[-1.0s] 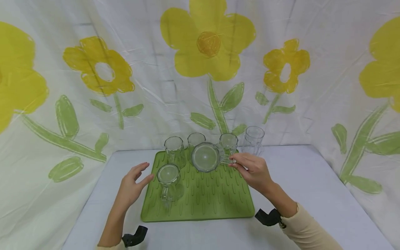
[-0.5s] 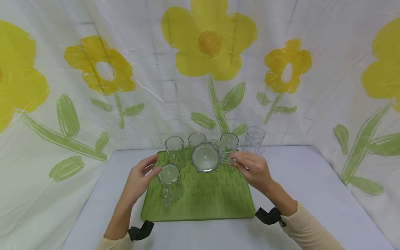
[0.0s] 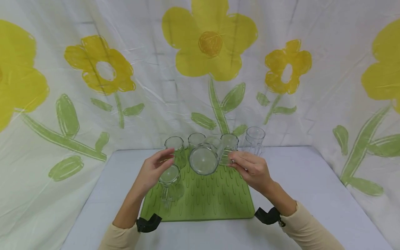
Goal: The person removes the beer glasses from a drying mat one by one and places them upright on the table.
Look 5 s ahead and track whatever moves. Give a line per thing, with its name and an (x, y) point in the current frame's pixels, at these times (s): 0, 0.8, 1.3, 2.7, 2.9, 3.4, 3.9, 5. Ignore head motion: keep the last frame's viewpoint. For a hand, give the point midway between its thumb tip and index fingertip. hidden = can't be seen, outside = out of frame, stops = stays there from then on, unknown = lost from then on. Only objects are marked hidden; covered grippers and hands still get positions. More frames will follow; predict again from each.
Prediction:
clear glass beer mug: (206, 156) (203, 159) (202, 161) (199, 167) stops
left hand: (171, 155) (182, 149) (190, 153) (193, 155) (193, 155) (194, 155) (196, 158) (195, 160)
right hand: (226, 161) (223, 167) (221, 171) (216, 175) stops

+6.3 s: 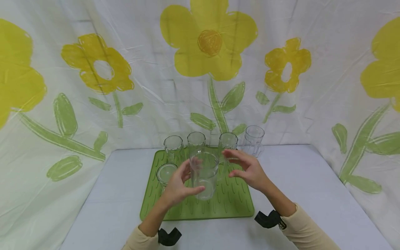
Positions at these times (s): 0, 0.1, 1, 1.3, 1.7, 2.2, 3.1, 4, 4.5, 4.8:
clear glass beer mug: (204, 175) (204, 176) (205, 179) (206, 180) (206, 179) (207, 179) (211, 175) (232, 144) (246, 134) (254, 132)
left hand: (199, 173) (199, 173) (200, 177) (200, 177) (200, 176) (201, 176) (201, 175) (172, 169) (158, 171) (152, 176)
right hand: (224, 163) (224, 163) (223, 167) (224, 168) (224, 169) (224, 169) (230, 166) (252, 144) (264, 137) (272, 134)

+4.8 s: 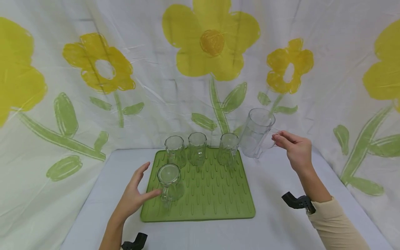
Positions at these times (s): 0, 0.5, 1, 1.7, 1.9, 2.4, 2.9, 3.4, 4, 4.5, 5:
clear glass beer mug: (256, 133) (269, 126) (279, 123) (283, 129) (282, 133) (276, 141) (274, 143) stops
left hand: (153, 177) (149, 185) (150, 193) (150, 202) (149, 203) (148, 206) stops
right hand: (274, 135) (284, 131) (293, 130) (294, 137) (293, 140) (286, 146) (282, 150) (277, 150) (275, 151) (274, 157) (251, 169)

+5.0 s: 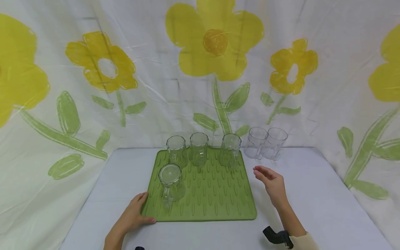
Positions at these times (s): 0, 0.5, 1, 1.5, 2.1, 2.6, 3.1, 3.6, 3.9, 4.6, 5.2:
clear glass beer mug: (173, 182) (173, 182) (173, 182) (173, 182) (173, 182) (171, 182) (174, 180) (178, 180) (181, 180) (185, 181) (189, 180)
right hand: (253, 170) (224, 178) (201, 186) (176, 198) (163, 204) (159, 204) (169, 199) (181, 196) (188, 192) (197, 187) (202, 184)

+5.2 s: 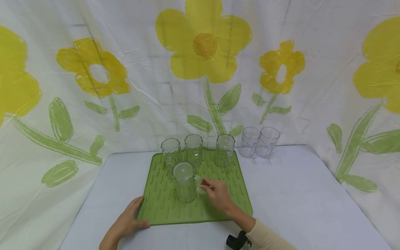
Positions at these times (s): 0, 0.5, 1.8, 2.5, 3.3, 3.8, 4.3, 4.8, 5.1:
clear glass beer mug: (185, 181) (190, 176) (210, 162) (211, 164) (210, 162) (209, 159) (209, 157) stops
right hand: (197, 185) (204, 180) (227, 166) (227, 167) (228, 165) stops

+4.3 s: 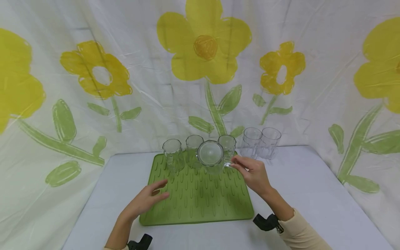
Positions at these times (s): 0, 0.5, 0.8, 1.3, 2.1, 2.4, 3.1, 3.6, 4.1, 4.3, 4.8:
clear glass beer mug: (210, 157) (210, 155) (210, 155) (206, 162) (205, 169) (204, 171) stops
left hand: (166, 186) (178, 180) (185, 176) (190, 166) (196, 159) (198, 161) (199, 162) (197, 162) (199, 168) stops
right hand: (229, 163) (230, 162) (229, 163) (228, 167) (223, 174) (222, 174) (223, 176) (221, 178) (220, 176) (221, 171) (225, 167)

